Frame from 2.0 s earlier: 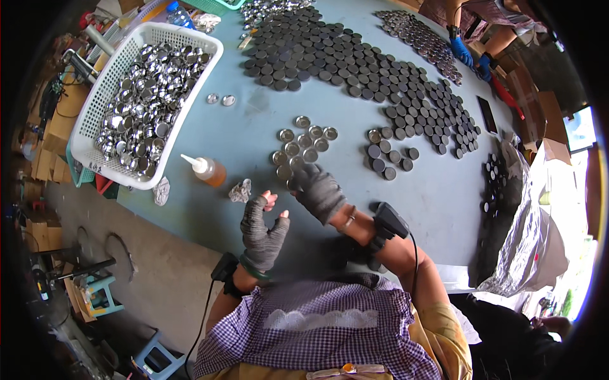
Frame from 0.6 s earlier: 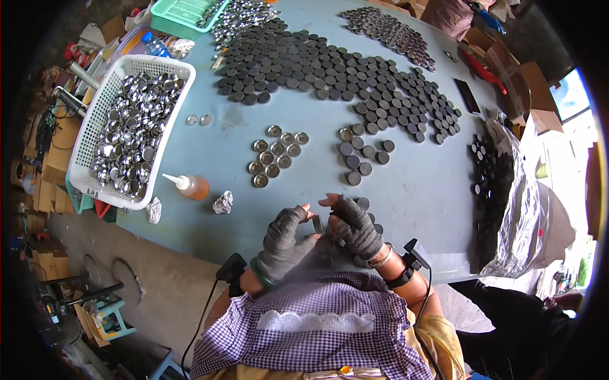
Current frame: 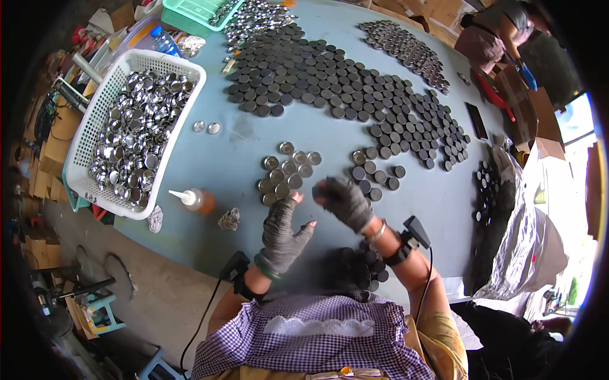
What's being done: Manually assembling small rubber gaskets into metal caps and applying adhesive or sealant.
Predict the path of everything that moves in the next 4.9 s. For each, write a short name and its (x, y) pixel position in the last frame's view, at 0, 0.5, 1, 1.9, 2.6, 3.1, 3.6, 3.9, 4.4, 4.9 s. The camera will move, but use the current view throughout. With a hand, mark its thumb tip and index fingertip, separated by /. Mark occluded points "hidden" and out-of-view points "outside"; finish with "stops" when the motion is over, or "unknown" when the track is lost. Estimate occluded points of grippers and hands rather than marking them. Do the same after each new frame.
dark round disc: (319, 195) (337, 151) (347, 156) stops
dark round disc: hidden hidden (336, 264) (310, 207) (345, 175) stops
dark round disc: hidden hidden hidden hidden hidden hidden (318, 231) (327, 232) (320, 219) (308, 157)
left hand: (308, 222)/(296, 194) (303, 239)/(301, 220) (332, 271)/(335, 249) (310, 226)/(295, 200) (329, 252)/(336, 238) (343, 248)/(352, 239) (314, 240)/(317, 224) (323, 241)/(323, 224) (315, 229)/(312, 210) (300, 225)/(292, 208)
right hand: (317, 201)/(318, 184) (339, 160)/(340, 152) (361, 227)/(363, 207) (312, 213)/(312, 198) (358, 178)/(361, 159) (368, 222)/(375, 206) (352, 225)/(354, 210) (343, 225)/(339, 206) (326, 221)/(322, 209) (310, 164)/(311, 156)

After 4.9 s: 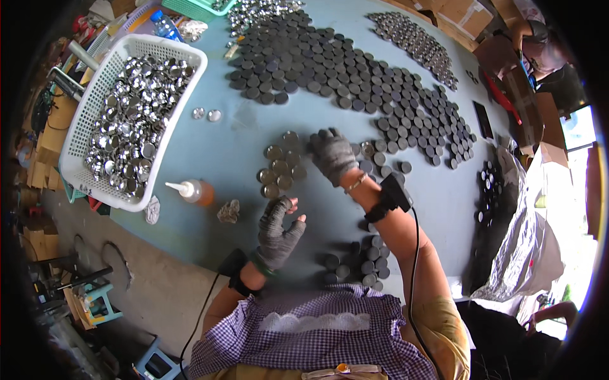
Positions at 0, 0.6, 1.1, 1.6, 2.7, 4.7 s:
dark round disc: (312, 147) (340, 148) stops
dark round disc: hidden hidden (303, 232) (321, 227) (340, 170) hidden
dark round disc: hidden hidden hidden hidden (343, 233) (348, 165)
left hand: (303, 219)/(295, 201) (327, 262)/(336, 246) (300, 242)/(303, 225) (321, 240)/(321, 222) (338, 240)/(342, 222) (321, 280)/(327, 261)
right hand: (314, 155)/(315, 146) (365, 215)/(371, 194) (350, 232)/(350, 216) (342, 226)/(336, 209) (349, 176)/(353, 160) (340, 183)/(338, 172)

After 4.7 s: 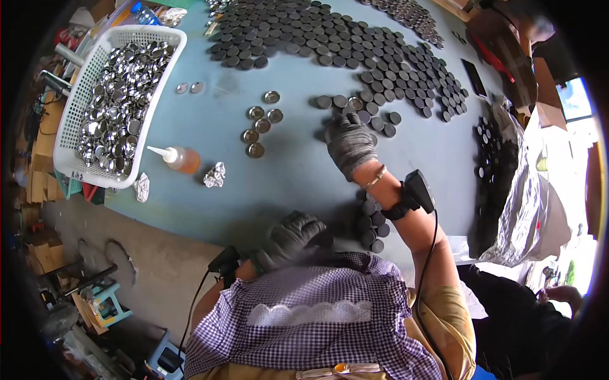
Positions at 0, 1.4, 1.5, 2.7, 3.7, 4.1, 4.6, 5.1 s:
dark round disc: hidden (265, 162) (259, 151) (320, 141) stops
dark round disc: hidden hidden hidden (319, 195) (288, 96) (380, 80) hidden hidden
left hand: (316, 244)/(321, 222) (269, 194)/(248, 173) (262, 194)/(240, 175) (317, 206)/(313, 186) (293, 178)/(283, 157) (321, 192)/(319, 174) (357, 192)/(368, 175) (368, 196)/(374, 172)
right hand: (328, 140)/(325, 129) (270, 171)/(269, 154) (264, 160)/(263, 144) (338, 185)/(329, 166) (288, 105)/(284, 99) (379, 88)/(379, 76) (395, 177)/(396, 171) (377, 186)/(373, 178)

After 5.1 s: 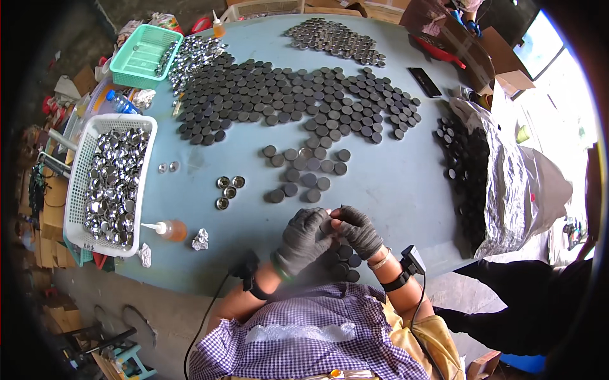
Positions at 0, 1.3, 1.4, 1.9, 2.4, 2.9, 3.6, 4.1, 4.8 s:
dark round disc: (330, 218) (302, 202) (306, 175) (314, 153) hidden hidden hidden hidden hidden
dark round disc: hidden hidden hidden hidden hidden (326, 221) (295, 224) (275, 218) (246, 182)
left hand: (329, 233)/(326, 211) (301, 219)/(290, 193) (298, 214)/(283, 189) (292, 218)/(280, 195) (317, 237)/(322, 222) (327, 229)/(330, 210) (296, 235)/(280, 209) (276, 228)/(260, 206) (254, 225)/(237, 210)
right hand: (334, 222)/(331, 215) (307, 202)/(305, 192) (305, 179)/(308, 168) (312, 161)/(308, 150) (304, 151)/(303, 141) (335, 215)/(334, 204) (302, 220)/(295, 208) (292, 215)/(287, 204) (249, 188)/(247, 178)

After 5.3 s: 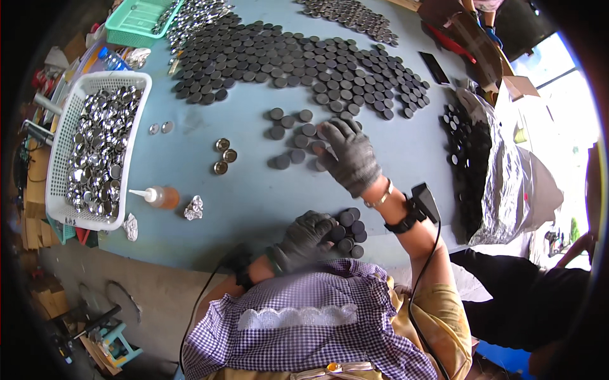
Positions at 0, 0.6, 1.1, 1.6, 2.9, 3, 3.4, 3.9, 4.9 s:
dark round disc: hidden (312, 203) (282, 192) (240, 158) (282, 161) (282, 161) (282, 161) hidden hidden
dark round disc: hidden hidden hidden hidden (300, 198) (294, 196) (265, 188) (224, 144) (263, 140)
left hand: (331, 242)/(334, 221) (312, 216)/(302, 190) (282, 203)/(265, 181) (246, 200)/(226, 184) (302, 209)/(296, 190) (294, 207)/(288, 188) (269, 199)/(259, 181) (243, 197)/(229, 183) (347, 220)/(356, 213)
right hand: (321, 148)/(320, 127) (327, 192)/(321, 171) (290, 190)/(285, 180) (241, 162)/(238, 152) (318, 188)/(311, 166) (313, 187)/(304, 165) (274, 190)/(269, 177) (231, 152)/(230, 140) (375, 184)/(380, 171)

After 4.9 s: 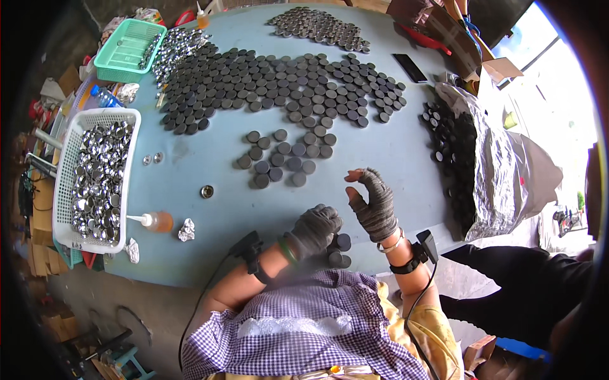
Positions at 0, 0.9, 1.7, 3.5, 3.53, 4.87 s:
dark round disc: (335, 224) (267, 202) (233, 179) hidden hidden hidden
shiny metal cap: (207, 191) (207, 191) (229, 183) hidden hidden hidden
left hand: (331, 230)/(339, 222) (268, 212)/(258, 195) (225, 219)/(209, 208) (272, 119)/(246, 96) (273, 119)/(248, 95) (324, 125)/(318, 101)
right hand: (349, 191)/(351, 178) (278, 200)/(276, 186) (236, 193)/(234, 181) (276, 116)/(289, 85) (277, 115)/(291, 85) (341, 112)/(360, 93)

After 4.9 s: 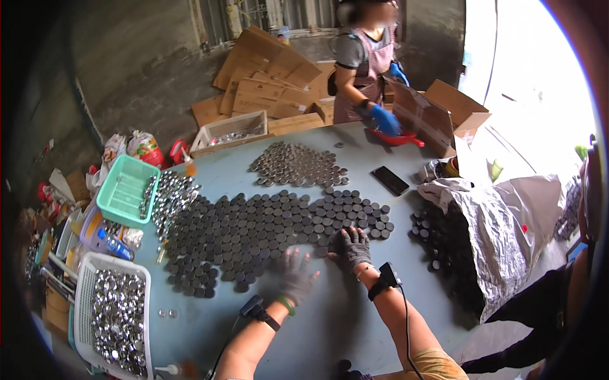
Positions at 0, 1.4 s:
left hand: (318, 274)/(307, 253) (148, 363)/(125, 354)
right hand: (331, 256)/(345, 230) (204, 315)/(193, 283)

